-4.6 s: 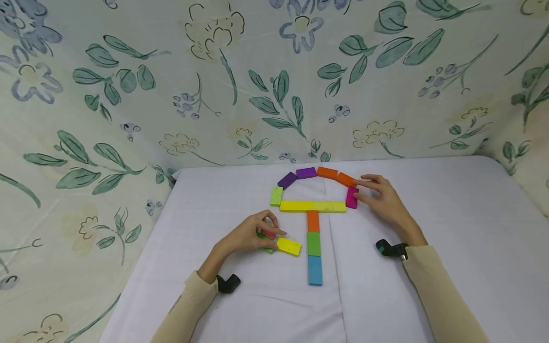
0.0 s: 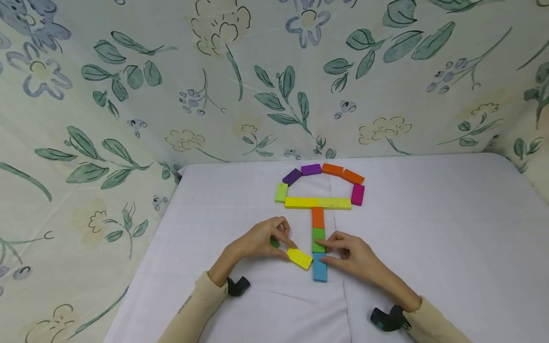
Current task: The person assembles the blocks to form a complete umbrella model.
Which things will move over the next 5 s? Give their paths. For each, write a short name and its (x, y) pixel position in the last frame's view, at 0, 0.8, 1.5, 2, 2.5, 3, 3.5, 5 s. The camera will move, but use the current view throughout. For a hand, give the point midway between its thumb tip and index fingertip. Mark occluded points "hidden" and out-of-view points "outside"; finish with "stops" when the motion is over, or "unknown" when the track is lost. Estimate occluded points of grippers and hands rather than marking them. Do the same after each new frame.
short yellow block: (299, 258) (300, 257) (299, 258) (299, 277) (308, 288) stops
left hand: (297, 255) (297, 255) (297, 255) (297, 273) (305, 287) stops

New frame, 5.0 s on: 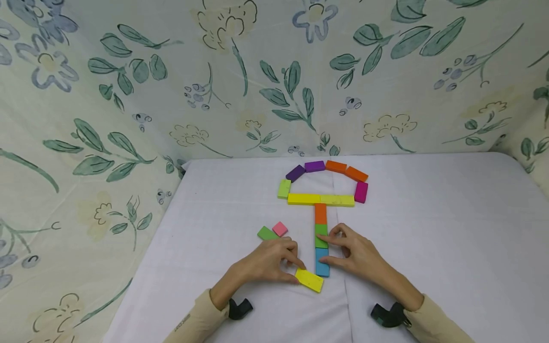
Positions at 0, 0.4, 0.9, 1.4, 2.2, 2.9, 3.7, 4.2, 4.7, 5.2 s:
green rectangular block: (268, 234) (268, 234) (268, 234) (268, 234) (269, 239) (271, 244) (283, 253) (284, 258) stops
left hand: (307, 279) (307, 279) (307, 279) (306, 279) (273, 234) (273, 242) (285, 250) (285, 256) (288, 260) (288, 252)
right hand: (325, 251) (324, 271) (321, 277) stops

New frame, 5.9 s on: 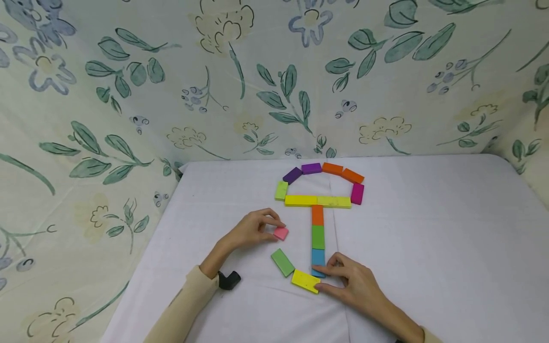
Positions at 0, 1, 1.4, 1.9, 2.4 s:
small pink square block: (280, 232) (271, 240) (271, 244) stops
left hand: (286, 235) (276, 239) (277, 243) stops

